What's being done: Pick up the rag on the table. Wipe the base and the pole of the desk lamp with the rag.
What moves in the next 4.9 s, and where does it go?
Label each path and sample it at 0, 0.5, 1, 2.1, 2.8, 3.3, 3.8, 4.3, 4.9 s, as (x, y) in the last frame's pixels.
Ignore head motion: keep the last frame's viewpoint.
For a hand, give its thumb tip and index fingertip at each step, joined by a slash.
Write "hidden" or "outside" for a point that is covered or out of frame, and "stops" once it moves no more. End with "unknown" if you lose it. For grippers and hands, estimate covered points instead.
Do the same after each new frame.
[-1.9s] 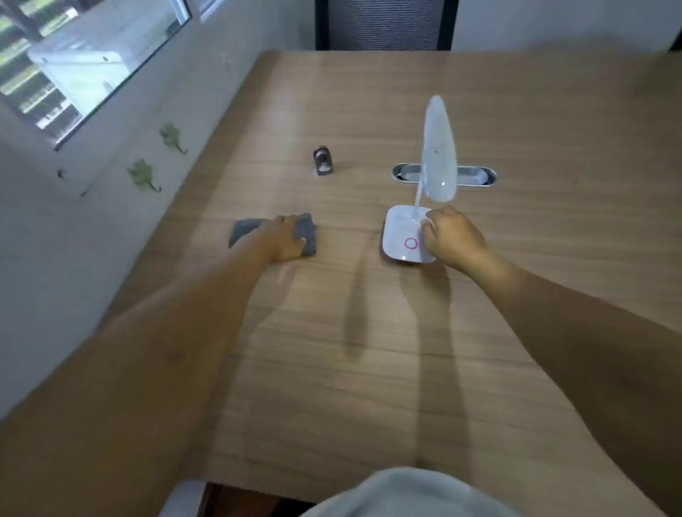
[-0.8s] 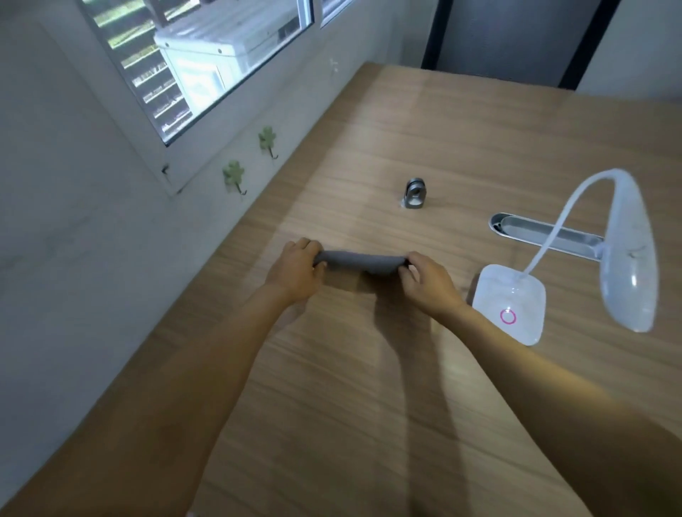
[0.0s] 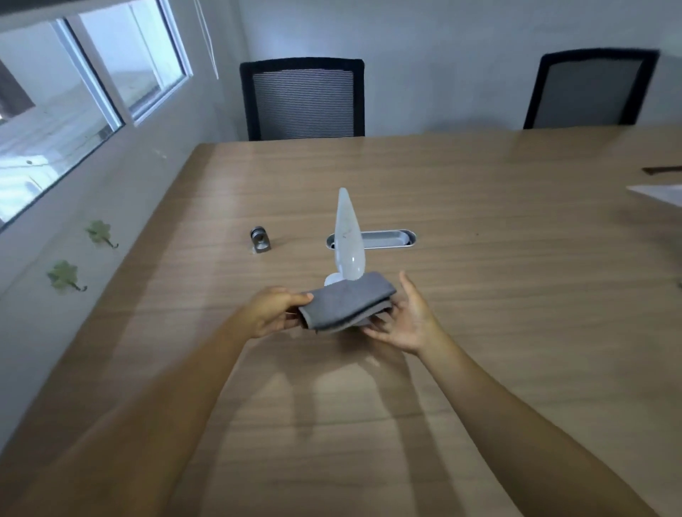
gray folded rag: (347, 303) (385, 310) (367, 314) (359, 298) (372, 294) (337, 285) (314, 299) (389, 285) (361, 301)
left hand: (312, 299)/(308, 298) (330, 278)/(330, 291) (353, 174)/(360, 197) (353, 181)/(354, 201) stops
right hand: (396, 271)/(374, 288) (386, 307)/(393, 295) (367, 301)/(368, 295) (366, 304)/(361, 296) (378, 272)/(384, 276) (322, 279)/(326, 276) (319, 302)/(311, 292) (398, 273)/(392, 275) (373, 280)/(366, 281)

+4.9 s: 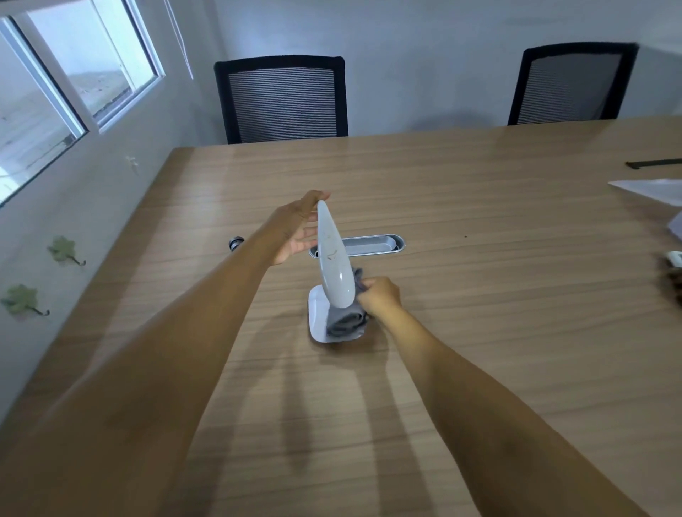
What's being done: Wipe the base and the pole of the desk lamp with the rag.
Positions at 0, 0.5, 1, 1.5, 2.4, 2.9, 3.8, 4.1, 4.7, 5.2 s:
gray folded rag: (347, 314) (384, 304) (363, 274) (377, 261) (407, 253) (380, 245) (341, 233) (341, 313) (358, 346) (342, 308)
right hand: (360, 292)/(352, 294) (400, 297)/(392, 296) (376, 258)/(370, 245) (396, 250)/(389, 249) (419, 224)/(406, 226) (391, 229)/(397, 226) (366, 236)/(348, 221) (383, 322)/(355, 314) (384, 361)/(364, 354) (379, 321)/(366, 315)

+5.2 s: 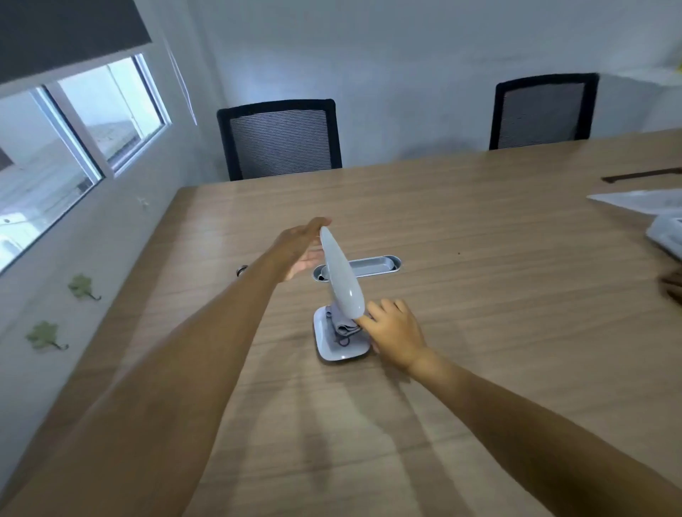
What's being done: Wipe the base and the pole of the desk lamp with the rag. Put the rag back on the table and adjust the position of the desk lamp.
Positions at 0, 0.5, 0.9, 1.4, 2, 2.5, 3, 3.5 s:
gray folded rag: (346, 325) (323, 317) (359, 344) (374, 304) (371, 331) (352, 348) (242, 383) (185, 410)
left hand: (332, 221)/(333, 228) (329, 220)/(331, 225) (329, 221)/(331, 226) (330, 220)/(332, 229) (328, 219)/(330, 228) (297, 290)/(299, 307) (226, 347)/(227, 344) (185, 363)/(180, 363)
right hand: (382, 335)/(369, 330) (326, 324)/(335, 323) (354, 323)/(337, 328) (386, 299)/(379, 295) (376, 317)/(369, 314) (355, 338)/(355, 333) (246, 375)/(248, 369) (197, 403)/(202, 399)

